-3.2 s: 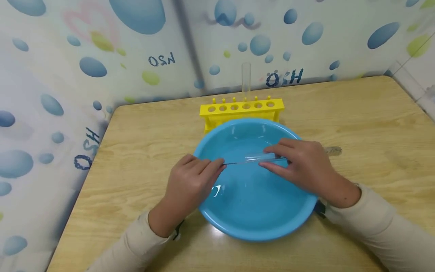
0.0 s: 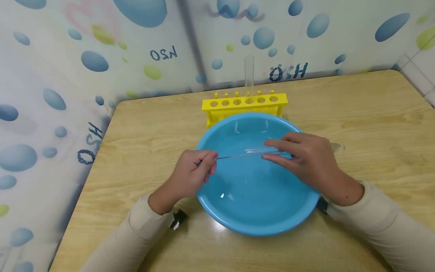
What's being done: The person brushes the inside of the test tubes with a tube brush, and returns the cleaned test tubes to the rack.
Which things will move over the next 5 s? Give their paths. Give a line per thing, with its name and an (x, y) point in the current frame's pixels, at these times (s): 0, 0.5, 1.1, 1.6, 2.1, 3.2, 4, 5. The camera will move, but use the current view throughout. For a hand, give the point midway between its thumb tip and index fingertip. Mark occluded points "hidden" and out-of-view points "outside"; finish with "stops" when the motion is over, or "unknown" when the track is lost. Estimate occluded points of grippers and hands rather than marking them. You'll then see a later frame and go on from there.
wire tube brush: (260, 153) (249, 154) (231, 158) (223, 159) (221, 160) (214, 159) (211, 157) (229, 176)
clear glass test tube: (294, 150) (295, 152) (294, 152) (296, 153) (302, 154) (311, 151) (328, 150) (322, 93)
left hand: (211, 166) (198, 164) (178, 169) (167, 171) (166, 172) (158, 171) (150, 168) (180, 170)
right hand: (263, 154) (262, 153) (261, 156) (262, 157) (268, 160) (275, 156) (292, 153) (308, 94)

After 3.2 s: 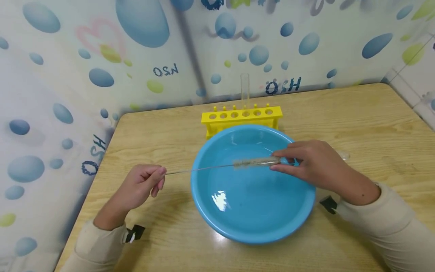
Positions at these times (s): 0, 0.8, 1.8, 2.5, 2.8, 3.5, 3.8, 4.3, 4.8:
wire tube brush: (212, 168) (210, 166) (227, 184) (236, 177) stops
clear glass test tube: (304, 159) (319, 158) (310, 106) (269, 75) (260, 83) (258, 101) stops
left hand: (159, 179) (152, 177) (180, 179) (199, 170) stops
right hand: (270, 164) (286, 161) (298, 107) (261, 72) (254, 80) (252, 99) (250, 96) (242, 93) (241, 88)

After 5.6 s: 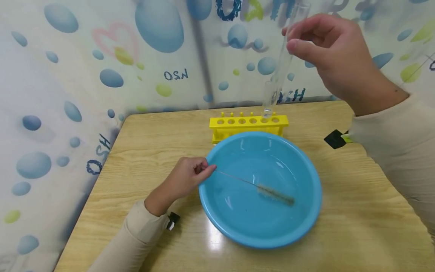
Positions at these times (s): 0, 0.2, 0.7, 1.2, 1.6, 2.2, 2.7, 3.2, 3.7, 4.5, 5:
wire tube brush: (244, 181) (245, 181) (243, 180) (234, 178) (228, 177) (218, 165) (211, 152) (211, 149) (215, 150) (225, 153) (231, 154)
clear glass test tube: (285, 63) (311, 68) (320, 140) (302, 153) (304, 157) (308, 159) stops
left hand: (208, 173) (207, 172) (204, 171) (193, 168) (185, 163) (162, 150) (150, 145) (152, 144) (156, 146) (168, 153) (174, 160)
right hand: (284, 46) (304, 60) (295, 131) (275, 155) (272, 159) (276, 159) stops

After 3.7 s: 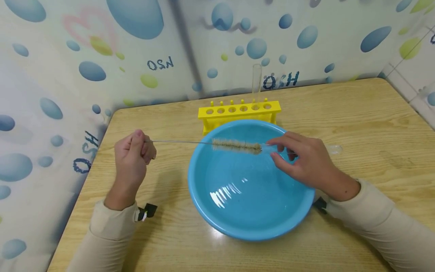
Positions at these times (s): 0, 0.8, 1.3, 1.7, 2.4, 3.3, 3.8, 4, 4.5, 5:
wire tube brush: (201, 143) (211, 146) (217, 147) (225, 149) (232, 150) (241, 155) (245, 161) (250, 166) (261, 166) (266, 161)
clear glass test tube: (299, 149) (300, 150) (301, 150) (302, 150) (302, 150) (303, 152) (299, 159) (296, 162) (297, 162) (294, 159)
left hand: (137, 143) (149, 149) (157, 156) (164, 161) (172, 166) (184, 173) (190, 177) (193, 180) (205, 181) (211, 174)
right hand: (267, 152) (266, 152) (266, 151) (267, 151) (267, 151) (265, 156) (258, 162) (255, 165) (255, 167) (254, 164)

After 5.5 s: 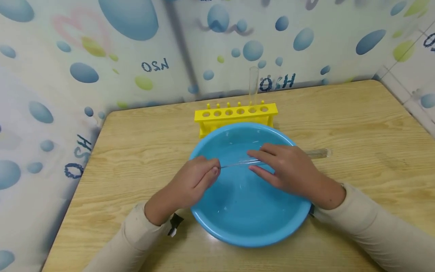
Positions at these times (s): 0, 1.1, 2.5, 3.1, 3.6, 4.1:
left hand: (212, 175) (209, 173) (207, 169) (203, 168) (206, 162) (203, 166)

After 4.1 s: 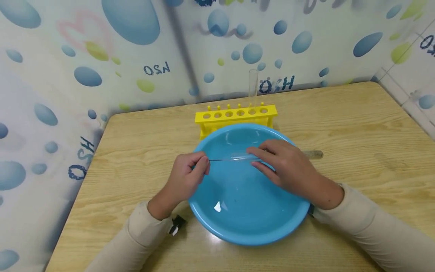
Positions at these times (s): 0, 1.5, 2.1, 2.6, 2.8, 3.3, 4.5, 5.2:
left hand: (203, 166) (213, 172) (202, 172) (208, 169) (208, 168) (201, 169) (202, 174) (203, 169)

